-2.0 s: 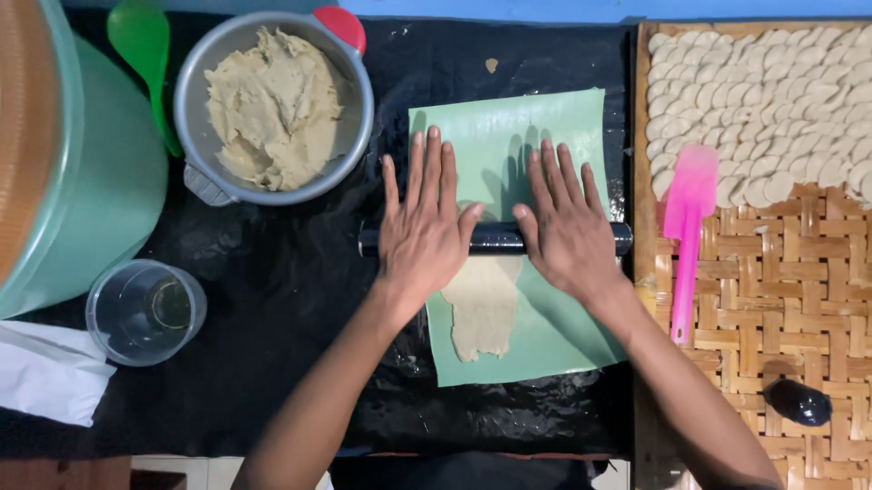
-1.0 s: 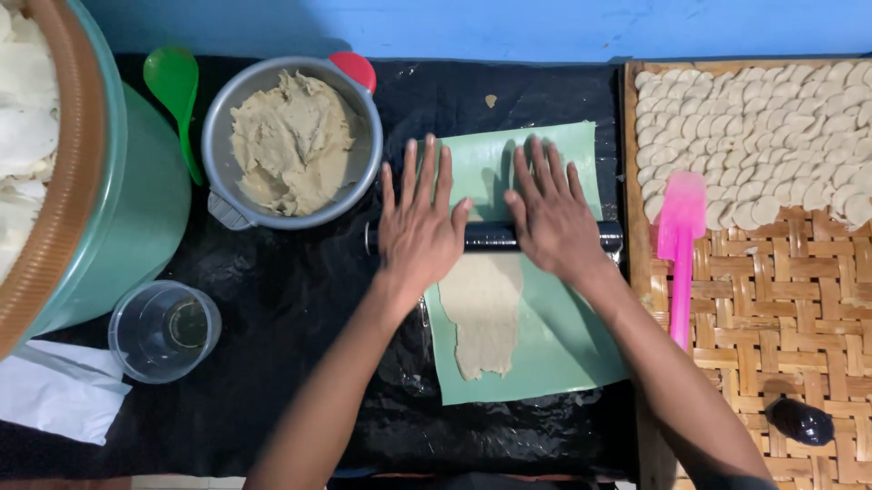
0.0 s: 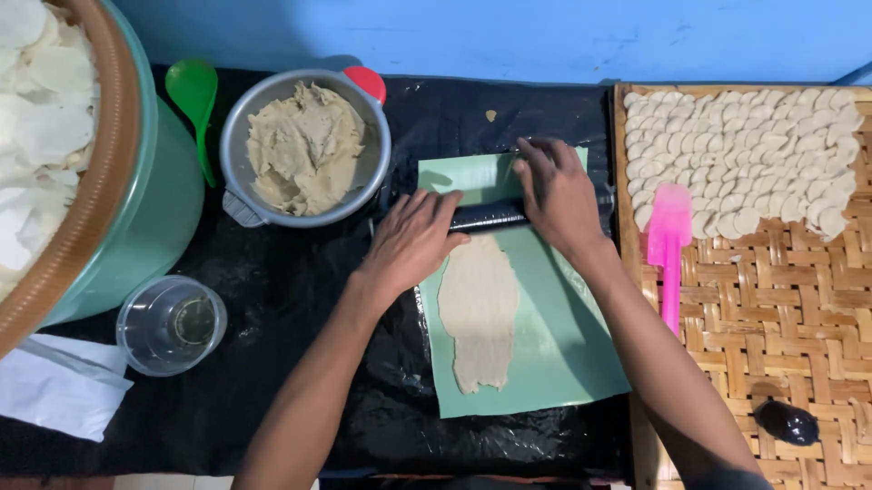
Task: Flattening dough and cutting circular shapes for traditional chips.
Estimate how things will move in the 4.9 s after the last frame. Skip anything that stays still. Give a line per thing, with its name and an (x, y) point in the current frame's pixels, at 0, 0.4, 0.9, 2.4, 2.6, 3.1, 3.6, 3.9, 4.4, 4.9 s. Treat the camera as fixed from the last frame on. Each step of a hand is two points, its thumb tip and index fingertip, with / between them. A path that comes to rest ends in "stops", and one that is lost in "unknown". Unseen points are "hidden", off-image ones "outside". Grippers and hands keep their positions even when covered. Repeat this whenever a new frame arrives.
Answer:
black rolling pin: (484, 216) (487, 286) (482, 238) (476, 208) (480, 231) (484, 208) (485, 243) (489, 272) (489, 267) (489, 323)
left hand: (464, 242)/(455, 194) (460, 316)/(449, 277) (461, 217)/(434, 167) (446, 249)/(434, 201) (442, 279)/(441, 238) (453, 180)/(429, 137) (455, 261)/(432, 208) (438, 321)/(440, 271) (466, 226)/(438, 181) (447, 347)/(444, 296)
right hand: (520, 166)/(521, 141) (523, 303)/(525, 265) (507, 211)/(518, 162) (516, 205)/(526, 157) (527, 261)/(533, 213) (520, 172)/(535, 145) (521, 245)/(539, 194) (533, 312)/(546, 262) (524, 227)/(546, 181) (525, 370)/(543, 303)

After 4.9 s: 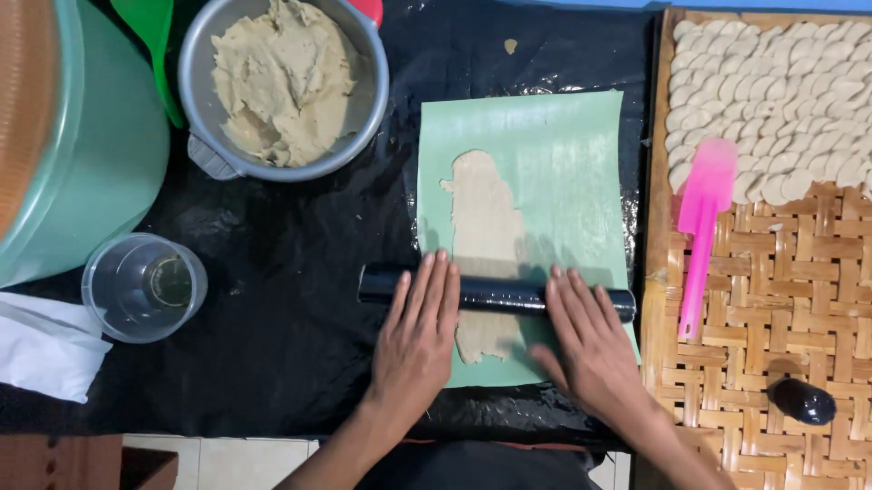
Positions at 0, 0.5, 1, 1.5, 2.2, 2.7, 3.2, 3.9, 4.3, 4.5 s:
black rolling pin: (497, 295) (496, 290) (489, 201) (493, 225) (498, 253) (491, 211) (490, 255) (492, 259) (489, 296) (495, 310)
light green plastic sheet: (526, 241) (528, 231) (519, 165) (525, 172) stops
long flattened dough strip: (486, 256) (486, 246) (480, 179) (481, 187) stops
left hand: (451, 318)/(450, 264) (445, 304)/(446, 270) (438, 186)/(429, 154) (424, 249)/(428, 197) (427, 275)/(419, 226) (436, 178)/(420, 129) (420, 276)/(420, 226) (451, 229)/(432, 177) (450, 311)/(436, 255) (442, 330)/(445, 292)
right hand: (532, 346)/(558, 276) (527, 362)/(534, 286) (525, 229)/(540, 161) (538, 247)/(567, 191) (544, 288)/(555, 269) (548, 183)/(581, 140) (538, 287)/(568, 235) (541, 231)/(567, 183) (536, 309)/(564, 257) (556, 326)/(573, 286)

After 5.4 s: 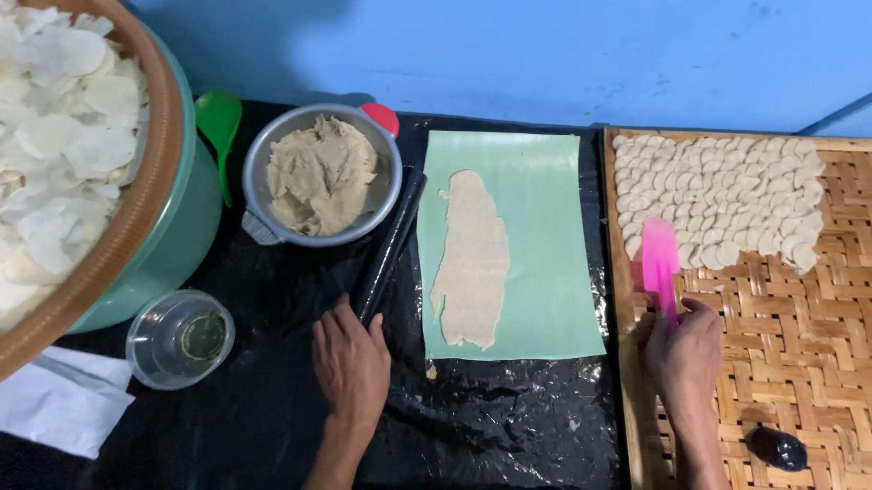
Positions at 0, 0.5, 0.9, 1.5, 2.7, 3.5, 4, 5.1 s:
pink spatula: (664, 287) (486, 273) (320, 204) (276, 181) (290, 208) (457, 284) (470, 289) (474, 303)
small lump of dough: hidden hidden hidden hidden (367, 169) (510, 242) (517, 259) (509, 259)
left hand: (378, 318)/(347, 297) (476, 311)/(453, 271) (333, 208)/(316, 210) (298, 169)/(293, 172) (334, 187)/(321, 193) (464, 287)/(465, 259) (472, 305)/(486, 260) (470, 319)/(497, 275)
right hand: (657, 313)/(688, 305) (509, 313)/(511, 287) (409, 204)/(420, 186) (373, 191)/(397, 142) (372, 199)/(397, 152) (567, 329)/(588, 303) (551, 333)/(584, 307) (546, 333)/(581, 305)

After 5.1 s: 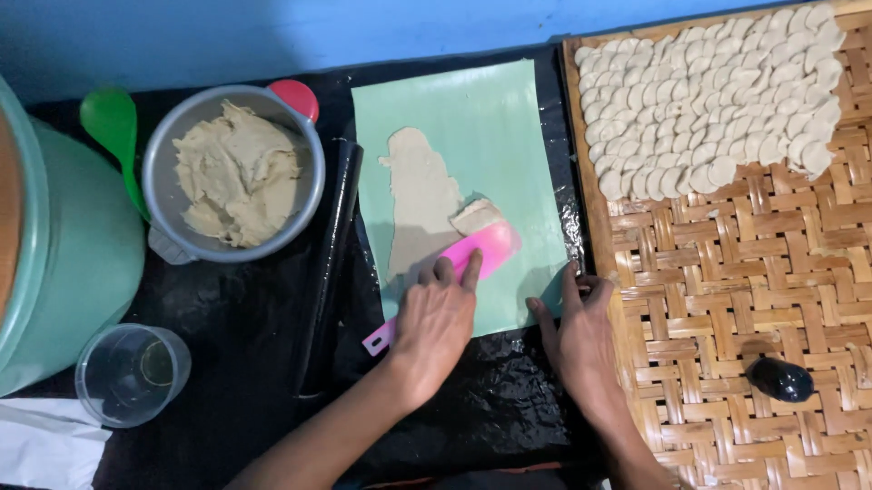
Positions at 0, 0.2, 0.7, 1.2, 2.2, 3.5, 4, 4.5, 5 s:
pink spatula: (444, 283) (440, 286) (429, 270) (450, 255) (454, 259) (464, 277) (481, 302) (464, 292) (220, 251)
small lump of dough: (481, 225) (481, 224) (489, 241) (485, 243) (479, 234) (473, 238) (475, 241) (472, 246) (435, 275)
left hand: (444, 300)/(470, 245) (430, 304)/(464, 251) (438, 292)/(457, 244) (446, 288)/(460, 229) (449, 298)/(464, 242) (477, 302)/(477, 252) (489, 343)/(488, 273) (475, 325)/(476, 255) (234, 237)/(234, 215)

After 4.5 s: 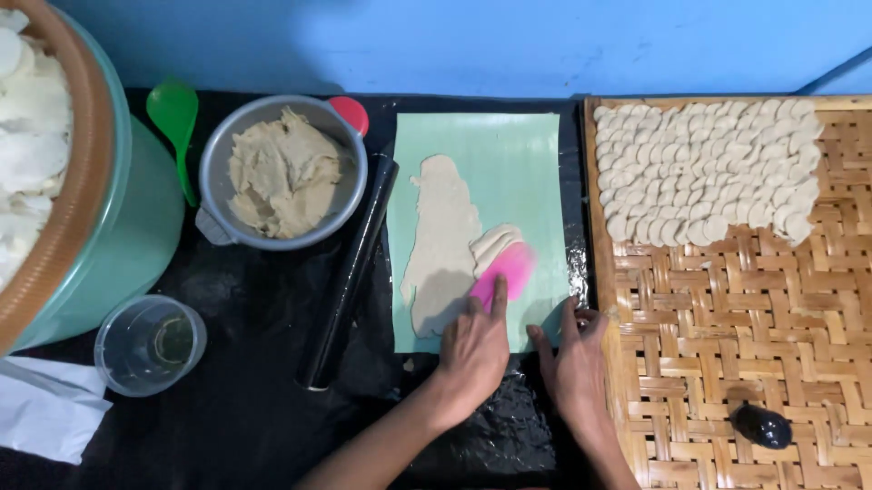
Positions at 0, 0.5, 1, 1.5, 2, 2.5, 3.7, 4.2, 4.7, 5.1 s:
black rolling pin: (350, 272) (350, 272) (350, 272) (340, 268) (439, 256) (462, 250) (464, 272) (461, 300) (461, 334) (459, 347)
light green plastic sheet: (480, 231) (480, 231) (480, 231) (480, 231) (451, 232) stops
pink spatula: (481, 299) (268, 234) (311, 232) (314, 239) stops
small lump of dough: (499, 253) (481, 263) (481, 263) (481, 263) (481, 263) (468, 272) (470, 278) (470, 268) (472, 275) (473, 278)
left hand: (485, 334)/(492, 269) (281, 224)/(280, 204) (358, 248)/(336, 218) (350, 291)/(318, 258) (423, 280)/(423, 239) (463, 243)/(441, 195) (454, 238)/(435, 193) (453, 293)/(434, 246) (422, 358)/(438, 314) (433, 357)/(438, 329)
right hand: (533, 328)/(573, 297) (536, 328)/(576, 298) (529, 331)/(567, 297) (529, 334)/(570, 296) (540, 314)/(560, 292) (507, 204)/(532, 171) (520, 236)/(538, 201) (519, 300)/(544, 256) (533, 372)/(542, 329) (521, 369)/(541, 334)

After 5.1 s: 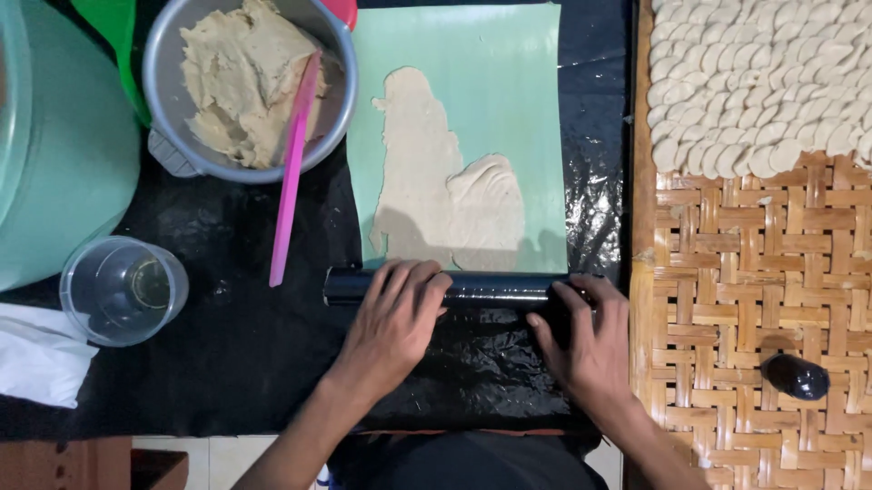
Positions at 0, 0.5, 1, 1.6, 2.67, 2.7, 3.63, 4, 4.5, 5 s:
black rolling pin: (467, 290) (478, 260) (475, 201) (477, 232) (470, 151) (471, 152) (484, 173) (493, 123) (495, 95) (497, 108)
small lump of dough: (486, 215) (482, 223) (490, 240) (486, 229) (487, 228) (487, 228) (487, 225) (492, 215) stops
left hand: (438, 305)/(444, 274) (454, 282)/(456, 249) (478, 168)/(450, 108) (476, 254)/(452, 198) (477, 155)/(460, 125) (478, 169)/(462, 137) (489, 178)/(456, 112) (494, 68)/outside (475, 132)/(451, 85) (473, 137)/(455, 98)
right hand: (536, 316)/(563, 280) (540, 270)/(546, 232) (522, 146)/(536, 94) (516, 241)/(534, 198) (501, 67)/(517, 17) (502, 66)/(519, 17) (518, 160)/(538, 102) (526, 50)/outside outside (546, 18)/(565, 26)

